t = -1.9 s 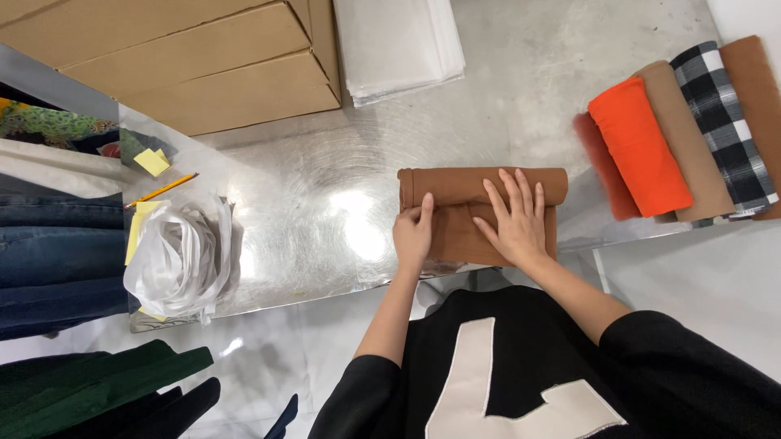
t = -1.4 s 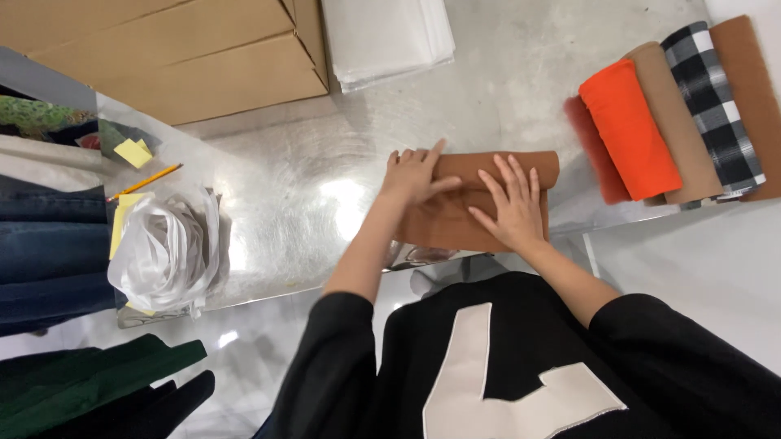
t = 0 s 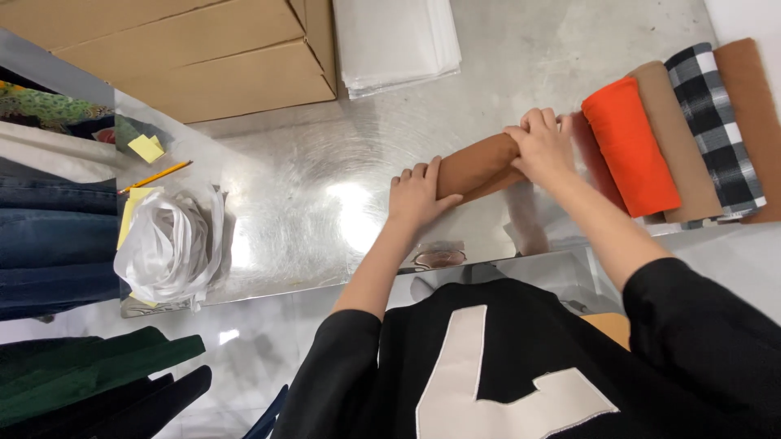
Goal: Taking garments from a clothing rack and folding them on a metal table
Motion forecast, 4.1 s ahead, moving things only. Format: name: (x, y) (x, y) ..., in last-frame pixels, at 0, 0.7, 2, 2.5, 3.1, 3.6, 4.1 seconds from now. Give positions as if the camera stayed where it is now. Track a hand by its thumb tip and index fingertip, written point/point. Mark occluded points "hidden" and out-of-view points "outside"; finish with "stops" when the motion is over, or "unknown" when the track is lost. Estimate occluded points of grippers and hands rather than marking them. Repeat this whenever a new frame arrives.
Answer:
brown garment: (478, 167) (484, 200) (747, 125) (765, 112) (768, 108) (768, 108) hidden
left hand: (459, 201)/(436, 162) (441, 233)/(432, 190) outside/(726, 25) (721, 45)/(688, 16) (531, 126)/(521, 101) (492, 185)/(496, 162) (401, 216)/(390, 195)
right hand: (515, 166)/(510, 135) (531, 213)/(535, 165) outside outside (576, 157)/(579, 141) (512, 166)/(503, 154) (448, 233)/(438, 213)

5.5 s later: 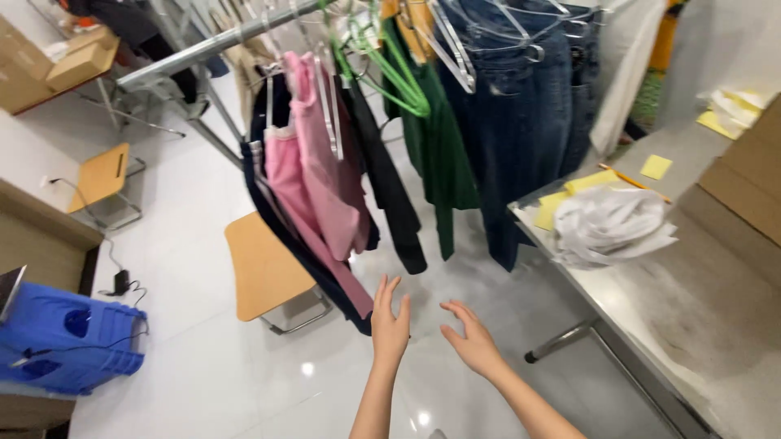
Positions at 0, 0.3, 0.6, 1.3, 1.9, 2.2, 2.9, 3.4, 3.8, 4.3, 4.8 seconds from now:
black printed T-shirt: (388, 177) (388, 177) (388, 177) (389, 179) (373, 181) (374, 185) (375, 208) (398, 255) (409, 280) (427, 307) (414, 339)
green plastic hanger: (343, 59) (343, 59) (343, 59) (340, 54) (337, 64) (336, 89) (348, 81) (360, 101) (347, 127) hidden hidden
left hand: (407, 298)/(402, 278) (346, 280)/(343, 259) (363, 229)/(359, 208) (373, 105)/(356, 97) (355, 131)/(348, 142) (354, 160)/(348, 171) (341, 173)/(335, 173) (361, 186)/(360, 191) (369, 232)/(362, 236) (365, 282)/(354, 289) (337, 324)/(326, 316)
right hand: (447, 327)/(444, 305) (383, 266)/(386, 241) (384, 185)/(387, 168) (356, 91)/(350, 78) (335, 96)/(329, 89) (330, 101)/(325, 97) (335, 53)/(322, 57) (364, 88)/(350, 84) (386, 233)/(389, 226) (401, 271)/(409, 286) (371, 301)/(372, 292)

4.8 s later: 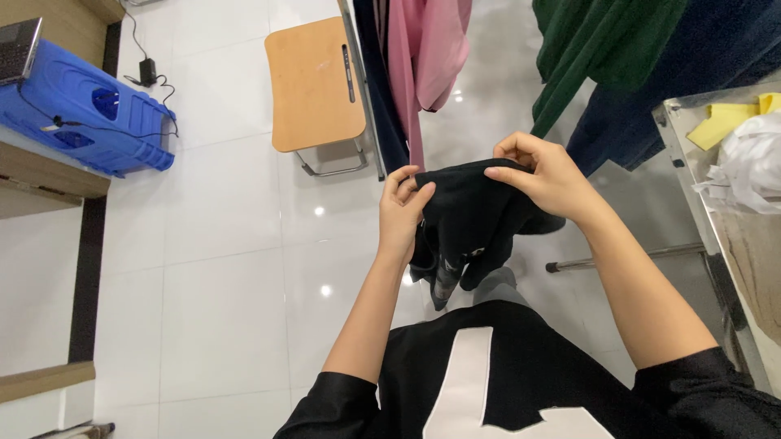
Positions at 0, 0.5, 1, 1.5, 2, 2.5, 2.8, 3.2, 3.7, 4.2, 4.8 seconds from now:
black printed T-shirt: (473, 222) (472, 207) (472, 208) (476, 226) (474, 214) (465, 211) (476, 200) (490, 193) (489, 182) (516, 181) (535, 220)
left hand: (432, 186)/(418, 171) (453, 203)/(438, 199) (441, 172)/(449, 191) (451, 206)/(443, 202) (468, 179)/(466, 167) (458, 149)/(459, 133) (410, 221)/(428, 199) (433, 234)/(436, 231) (406, 206)/(395, 213) (436, 233)/(427, 248) (445, 247)/(427, 246)
right hand: (491, 171)/(495, 161) (480, 164)/(474, 153) (497, 160)/(493, 148) (484, 159)/(480, 149) (514, 174)/(511, 160) (471, 156)/(463, 151) (464, 133)/(457, 133) (494, 119)/(486, 121) (577, 78)/(571, 82) (584, 67)/(580, 68) (672, 131)/(665, 130)

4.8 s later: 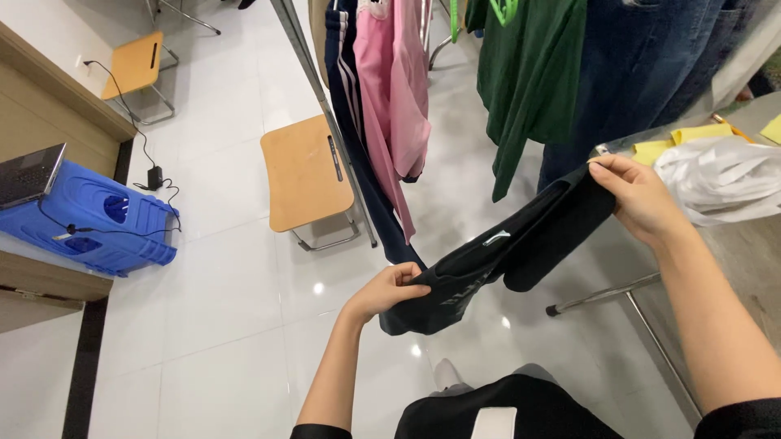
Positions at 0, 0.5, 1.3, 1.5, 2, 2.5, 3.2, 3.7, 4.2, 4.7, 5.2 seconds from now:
black printed T-shirt: (500, 254) (592, 329) outside (589, 425) (608, 399) (560, 378) (560, 381) (522, 393) (502, 361) (503, 376) (504, 406)
left hand: (429, 289)/(412, 290) (502, 387)/(486, 378) outside (495, 413)/(486, 413) (475, 424)/(464, 417) (427, 329)/(423, 331) (468, 364)/(448, 386) (432, 370)/(429, 367) (412, 313)/(406, 322) (494, 313)/(489, 304) (531, 372)/(516, 331)
right hand: (590, 168)/(586, 168) (664, 239)/(655, 242) (708, 294)/(701, 302) (721, 297)/(714, 302) (696, 302)/(692, 308) (653, 314)/(655, 317) (673, 290)/(667, 286) (630, 311)/(623, 316) (600, 293)/(589, 292) (516, 322)/(517, 314) (518, 351)/(513, 343)

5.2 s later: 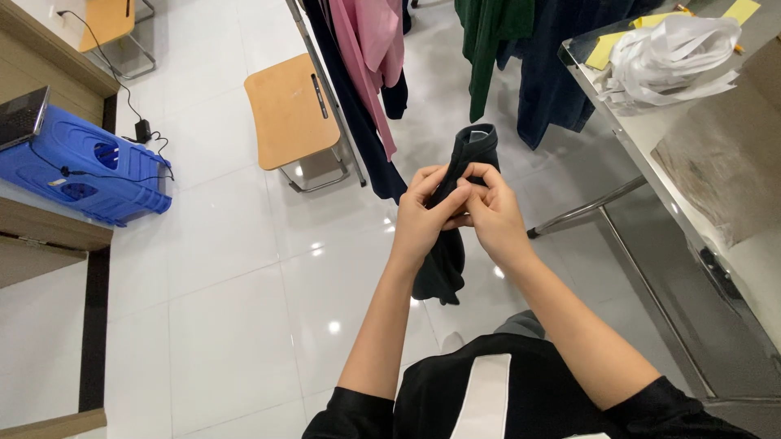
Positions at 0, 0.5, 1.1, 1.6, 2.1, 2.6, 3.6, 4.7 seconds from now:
black printed T-shirt: (449, 226) (460, 231) (485, 221) (500, 213) (491, 227) (495, 219) (494, 204) (526, 203)
left hand: (468, 187)/(458, 160) (457, 194)/(472, 166) (438, 203)/(446, 194) (456, 226)/(458, 225) (427, 204)/(399, 214) (429, 220)/(427, 210) (426, 233)/(419, 218) (422, 254)/(425, 247)
right hand: (461, 179)/(459, 176) (462, 179)/(497, 144) (471, 176)/(485, 155) (473, 166)/(494, 150) (496, 182)/(509, 165) (473, 174)/(491, 156) (477, 135)/(504, 132) (527, 159)/(542, 140)

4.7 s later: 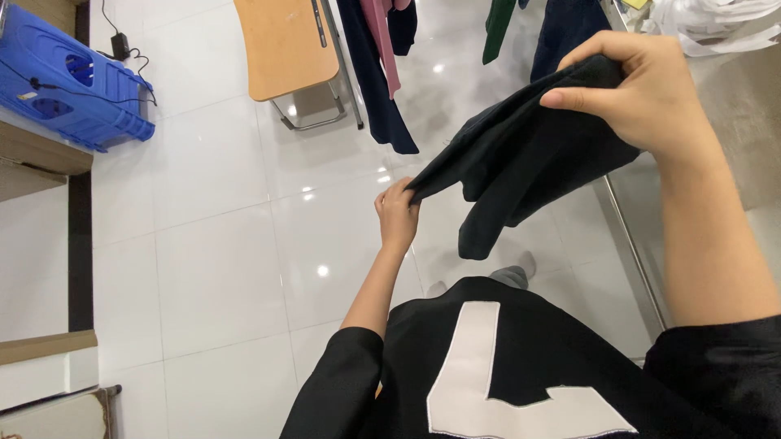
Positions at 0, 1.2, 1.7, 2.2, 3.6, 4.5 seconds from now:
black printed T-shirt: (531, 152) (525, 138) (491, 151) (443, 152) (423, 162) (525, 160)
left hand: (415, 201)/(418, 194) (418, 166)/(421, 161) (354, 134)/(357, 145) (321, 126)/(324, 130) (297, 106)/(300, 105) (376, 143)/(377, 138)
right hand: (542, 98)/(562, 76) (654, 68)/(647, 52) (576, 92)/(575, 83) (541, 110)/(536, 104) (483, 126)/(486, 121) (637, 114)/(632, 102)

